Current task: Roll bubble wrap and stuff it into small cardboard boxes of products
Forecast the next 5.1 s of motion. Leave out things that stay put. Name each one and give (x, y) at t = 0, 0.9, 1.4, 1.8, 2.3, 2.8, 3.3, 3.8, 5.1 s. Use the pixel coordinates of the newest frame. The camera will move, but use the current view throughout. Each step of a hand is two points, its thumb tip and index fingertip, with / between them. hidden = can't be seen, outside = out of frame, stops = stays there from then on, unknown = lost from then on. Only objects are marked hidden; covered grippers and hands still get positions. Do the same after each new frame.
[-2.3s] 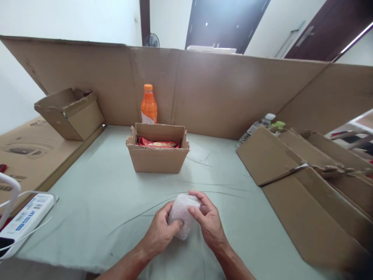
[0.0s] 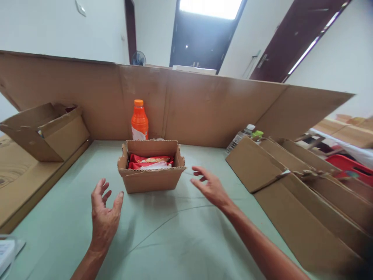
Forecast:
small cardboard box with red snack packets: (152, 167) (231, 209) (235, 172) (235, 164) stops
small cardboard box with blue and white snack bags: (48, 132) (48, 132) (48, 132) (48, 132) (48, 132) (48, 132) (48, 132) (48, 132) (85, 162)
piece of bubble wrap: (156, 166) (231, 213) (234, 167) (234, 161) hidden hidden hidden hidden hidden
piece of bubble wrap: (186, 160) (186, 160) (186, 160) (186, 160) (186, 160) (182, 156) (180, 142) (163, 146) (167, 145)
left hand: (121, 190)/(101, 177) (198, 214)/(185, 195) (235, 200)/(220, 174) (234, 192)/(223, 169) (178, 227)/(188, 213) (149, 207)/(155, 201) (149, 207)/(156, 200) (149, 207)/(156, 201) (52, 173)/(65, 168)
right hand: (191, 176)/(189, 167) (253, 250)/(264, 214) (243, 207)/(253, 192) (239, 210)/(243, 193) (232, 208)/(226, 202) (178, 165)/(176, 158) (177, 145)/(175, 145) (155, 154)/(151, 147) (152, 180)/(147, 180)

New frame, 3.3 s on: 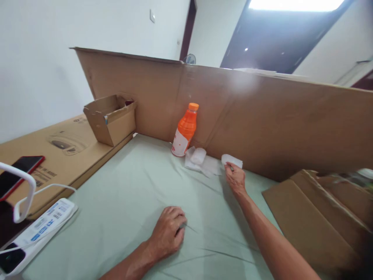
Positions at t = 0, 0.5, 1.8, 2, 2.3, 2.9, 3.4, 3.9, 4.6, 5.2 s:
small cardboard box with blue and white snack bags: (112, 120) (112, 120) (135, 159) (147, 218) (151, 230) (181, 195) (174, 192) (182, 194) (187, 198) (187, 198)
piece of bubble wrap: (231, 163) (208, 161) (217, 164) (217, 164) (217, 164) (217, 164) (216, 162) (256, 252) outside outside
left hand: (181, 230)/(190, 226) (181, 230)/(190, 226) (111, 163)/(120, 161) (96, 248)/(114, 245) outside/(67, 247) (161, 211)/(150, 192) (155, 210)/(148, 197) (157, 216)/(144, 192) outside/(201, 265) outside/(202, 275)
right hand: (225, 164)/(221, 163) (195, 167)/(191, 157) (189, 198)/(183, 195) (206, 204)/(200, 200) (212, 247)/(203, 235) (226, 211)/(208, 202) (223, 168)/(217, 163) (266, 272)/(252, 253) outside outside

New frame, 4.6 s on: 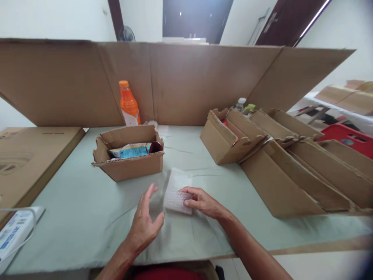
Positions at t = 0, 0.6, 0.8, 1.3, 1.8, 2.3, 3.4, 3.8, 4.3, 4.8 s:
small cardboard box with blue and white snack bags: (129, 154) (129, 154) (129, 154) (129, 154) (129, 154) (129, 154) (129, 154) (129, 154) (168, 178) (197, 183)
piece of bubble wrap: (178, 191) (168, 199) (168, 200) (164, 199) (168, 210) (168, 138) (136, 151) (136, 151) (170, 176) (195, 181)
left hand: (160, 211)/(153, 186) (160, 212)/(159, 193) (162, 220)/(160, 200) (158, 205)/(154, 190) (160, 213)/(152, 191) (131, 187)/(129, 177) (122, 183)/(125, 179) (107, 175)/(98, 166) (139, 186)/(134, 179) (168, 191)/(160, 181)
right hand: (183, 202)/(178, 195) (183, 223)/(175, 214) (178, 216)/(172, 213) (176, 211)/(169, 205) (175, 218)/(172, 196) (166, 144)/(167, 143) (140, 136)/(142, 136) (166, 161)/(165, 152) (195, 211)/(204, 178) (212, 218)/(235, 187)

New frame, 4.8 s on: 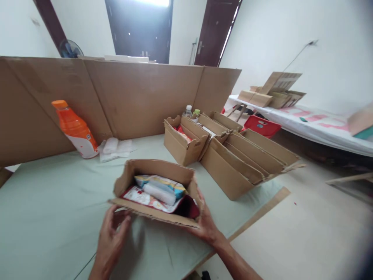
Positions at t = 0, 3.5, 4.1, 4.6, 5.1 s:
small cardboard box with blue and white snack bags: (159, 194) (214, 176) stops
piece of bubble wrap: hidden (184, 137) (184, 136) (184, 135) (181, 128)
piece of bubble wrap: (159, 192) (210, 167) (217, 154) (135, 198) (95, 158)
left hand: (131, 215)/(124, 204) (171, 214)/(174, 203) (165, 234)/(161, 204) (135, 197)/(131, 186) (103, 172)/(92, 164)

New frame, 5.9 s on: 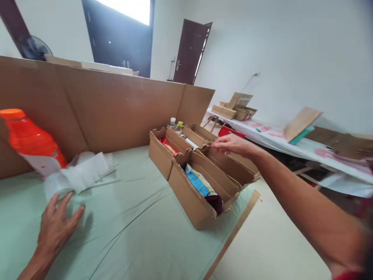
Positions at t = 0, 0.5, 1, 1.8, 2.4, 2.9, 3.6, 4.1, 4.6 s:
piece of bubble wrap: hidden hidden (161, 205) (86, 171) (78, 176) (77, 183) stops
piece of bubble wrap: hidden hidden hidden hidden (109, 138) (123, 157) stops
left hand: (81, 204)/(75, 194) (98, 217)/(90, 206) (164, 207)/(150, 186) (96, 176)/(93, 170) (91, 176)/(84, 167) (110, 182)/(108, 169) (141, 168)/(140, 166) (133, 178)/(131, 171) (132, 183)/(130, 179)
right hand: (209, 144)/(213, 150) (215, 170)/(216, 173) (187, 190)/(182, 184) (177, 132)/(177, 132) (116, 138)/(115, 139) (204, 129)/(205, 128) (205, 138)/(205, 138) unknown

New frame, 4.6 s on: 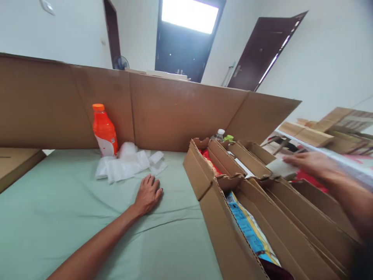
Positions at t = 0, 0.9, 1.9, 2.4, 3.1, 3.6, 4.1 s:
piece of bubble wrap: (282, 168) (152, 154) stops
piece of bubble wrap: hidden hidden hidden (302, 165) (146, 159) (141, 157) (135, 168)
right hand: (283, 150)/(290, 160) (278, 176)/(274, 177) (294, 205)/(290, 205) (298, 137)/(298, 145) (136, 140)/(139, 139) (130, 154)/(133, 150) (129, 218)/(127, 200)

